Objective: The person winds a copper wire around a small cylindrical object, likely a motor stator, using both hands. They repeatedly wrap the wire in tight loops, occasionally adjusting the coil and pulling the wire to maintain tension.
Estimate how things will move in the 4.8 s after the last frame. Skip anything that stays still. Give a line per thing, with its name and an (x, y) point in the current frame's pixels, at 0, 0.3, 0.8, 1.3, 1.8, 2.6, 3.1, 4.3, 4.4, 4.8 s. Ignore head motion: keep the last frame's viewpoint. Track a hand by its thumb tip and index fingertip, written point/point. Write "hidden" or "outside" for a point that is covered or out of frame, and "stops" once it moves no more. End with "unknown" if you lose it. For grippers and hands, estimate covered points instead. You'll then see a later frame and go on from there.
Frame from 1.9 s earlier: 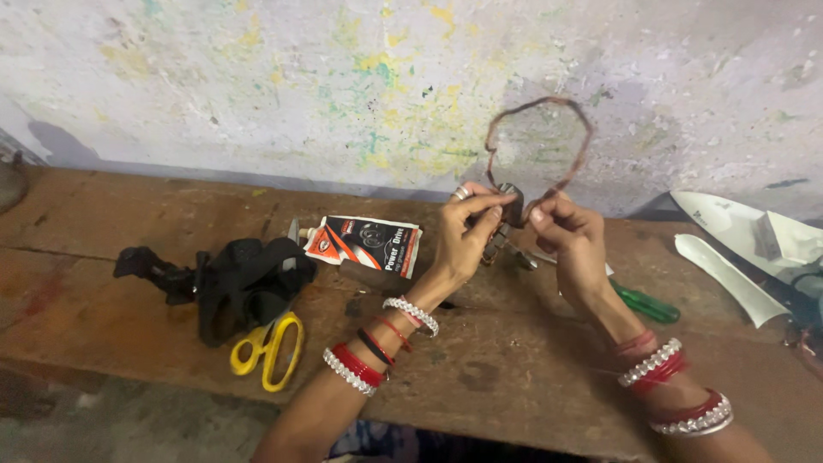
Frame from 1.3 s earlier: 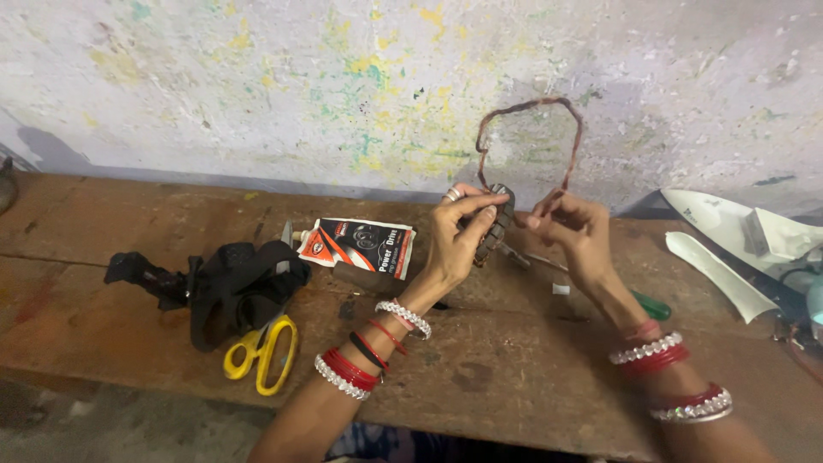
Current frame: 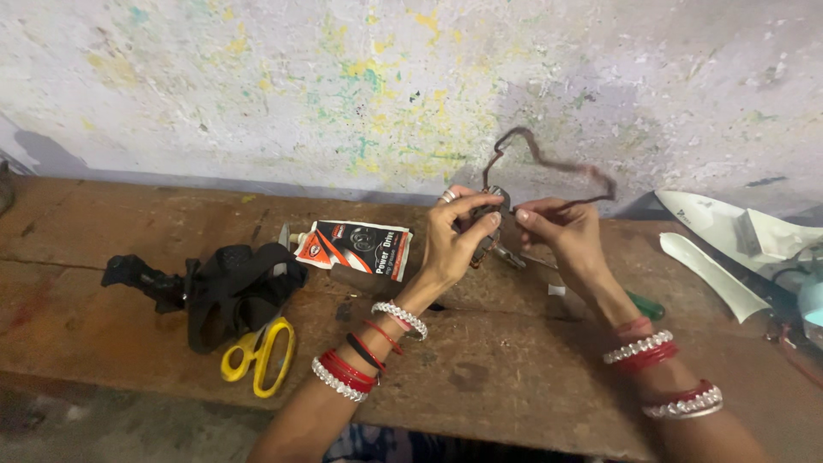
round metal motor stator with shaft: (491, 224) (490, 223) (487, 222) (486, 233) (483, 235) (483, 230) (482, 232) (482, 239) stops
copper wire coil loop: (556, 165) (547, 165) (549, 161) (567, 168) (567, 172) (561, 165) (557, 189) (538, 197) (535, 198) (514, 207)
left hand: (496, 221)/(501, 202) (494, 214)/(497, 195) (494, 212)/(474, 171) (489, 202)/(497, 207) (482, 197)/(494, 202) (476, 192)/(483, 182) (482, 192)/(491, 183) (496, 194)/(495, 191) (495, 194)/(492, 196) (497, 199)/(490, 203)
right hand: (523, 215)/(519, 211) (527, 209)/(526, 217) (555, 201)/(559, 181) (612, 172)/(600, 179) (615, 182)/(617, 144) (601, 165)/(621, 131) (512, 179)/(509, 163) (531, 184)/(536, 147) (517, 205)/(515, 167) (516, 198)/(496, 183)

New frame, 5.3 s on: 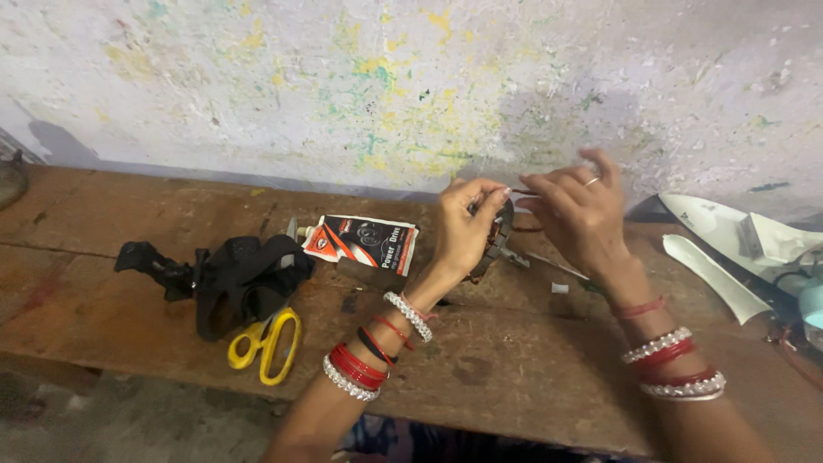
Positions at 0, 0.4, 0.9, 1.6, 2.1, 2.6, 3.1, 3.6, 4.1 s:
copper wire coil loop: (530, 194) (530, 192) (545, 179) (576, 187) (565, 181) (565, 188) (564, 185) stops
green-handled screwdriver: (590, 284) (590, 284) (590, 284) (590, 284) (590, 284) (590, 284) (590, 284) (582, 264) hidden
left hand: (505, 193)/(504, 190) (523, 205)/(518, 185) (518, 232)/(508, 178) (500, 202)/(509, 195) (500, 202)/(508, 199) (499, 204)/(500, 197) (495, 202)/(492, 200) stops
right hand: (524, 198)/(524, 175) (550, 191)/(538, 188) (550, 191)/(563, 186) (523, 223)/(529, 207) (541, 216)/(547, 206) (534, 235)/(540, 228) (558, 233)/(559, 226) (583, 259)/(573, 253) (730, 351)/(747, 315)

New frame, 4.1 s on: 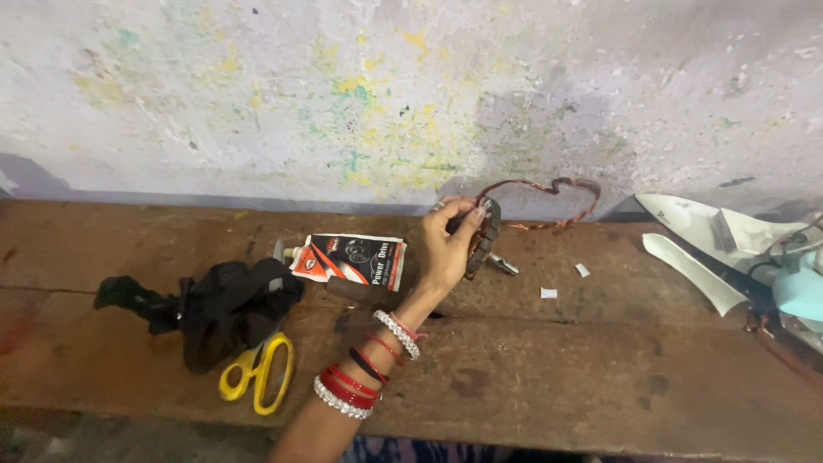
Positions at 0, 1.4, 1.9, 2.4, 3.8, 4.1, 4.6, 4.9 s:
left hand: (480, 212)/(479, 211) (479, 214)/(476, 212) (477, 212)/(476, 214) (480, 212)/(478, 214) (494, 228)/(499, 213) (490, 234)/(494, 208) (478, 226)/(491, 212) (483, 225)/(491, 211)
right hand: (713, 348)/(726, 312) (512, 229)/(508, 220) (512, 212)/(513, 210) (528, 248)/(515, 238) (506, 233)/(509, 212) (514, 241)/(510, 220) (508, 237)/(509, 230) (507, 252)/(506, 240)

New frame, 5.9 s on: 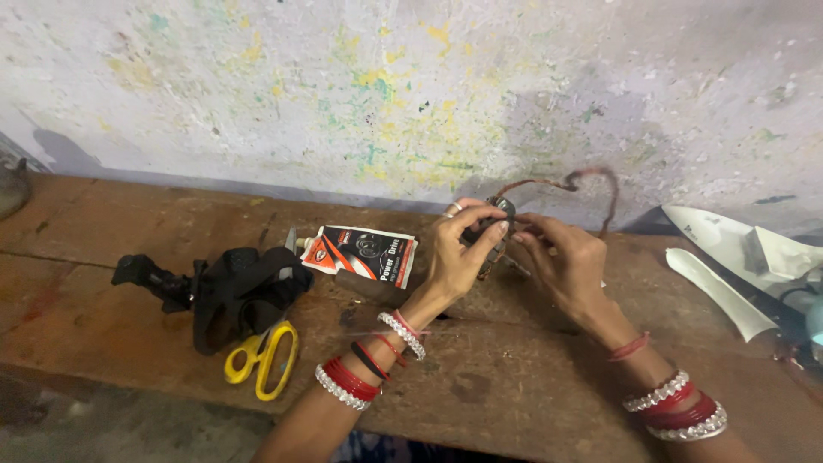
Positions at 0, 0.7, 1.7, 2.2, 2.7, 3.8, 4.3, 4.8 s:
copper wire coil loop: (570, 185) (585, 173) (573, 193) (577, 193) (570, 197) (569, 195) (566, 200) (563, 199)
right hand: (517, 234)/(523, 214) (545, 229)/(537, 222) (527, 231)/(529, 220) (534, 239)/(528, 226) (528, 228)/(529, 212) (527, 225)/(528, 215) (523, 229)/(527, 221) (531, 223)/(526, 217)

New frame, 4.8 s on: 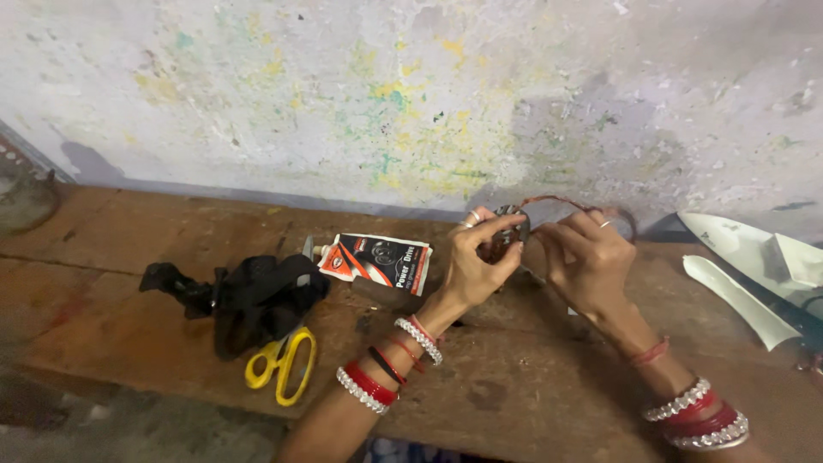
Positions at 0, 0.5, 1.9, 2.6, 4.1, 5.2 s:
copper wire coil loop: (580, 208) (581, 206) (563, 204) (563, 204) (547, 199) (586, 214)
left hand: (519, 246)/(522, 219) (520, 245)/(523, 218) (518, 245)/(523, 219) (518, 246)/(522, 218) (506, 230)/(521, 214) (521, 236)/(523, 223)
right hand: (547, 232)/(542, 226) (542, 241)/(542, 224) (544, 231)/(544, 219) (549, 231)/(547, 216) (532, 224)/(538, 220) (545, 235)/(543, 224)

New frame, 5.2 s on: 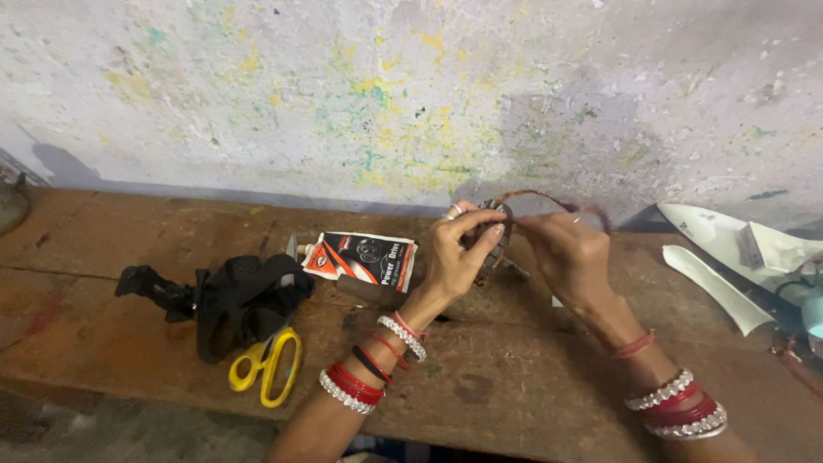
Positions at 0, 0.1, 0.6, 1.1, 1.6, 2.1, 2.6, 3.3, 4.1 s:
copper wire coil loop: (562, 205) (545, 198) (536, 199) (534, 167) (557, 176) (549, 219) (556, 195) (543, 202) (550, 193)
left hand: (499, 229)/(500, 216) (498, 229)/(500, 215) (511, 239)/(506, 216) (483, 211)/(493, 214) (491, 208)/(494, 219) (484, 206)/(512, 210) (510, 267)/(518, 214) (504, 248)/(509, 219) (504, 252)/(507, 208)
right hand: (523, 227)/(520, 217) (536, 221)/(531, 209) (555, 208)/(554, 195) (511, 249)/(514, 233) (487, 255)/(495, 225) (493, 254)/(495, 245) (544, 212)/(533, 221) (565, 201)/(560, 221) (511, 246)/(514, 242)

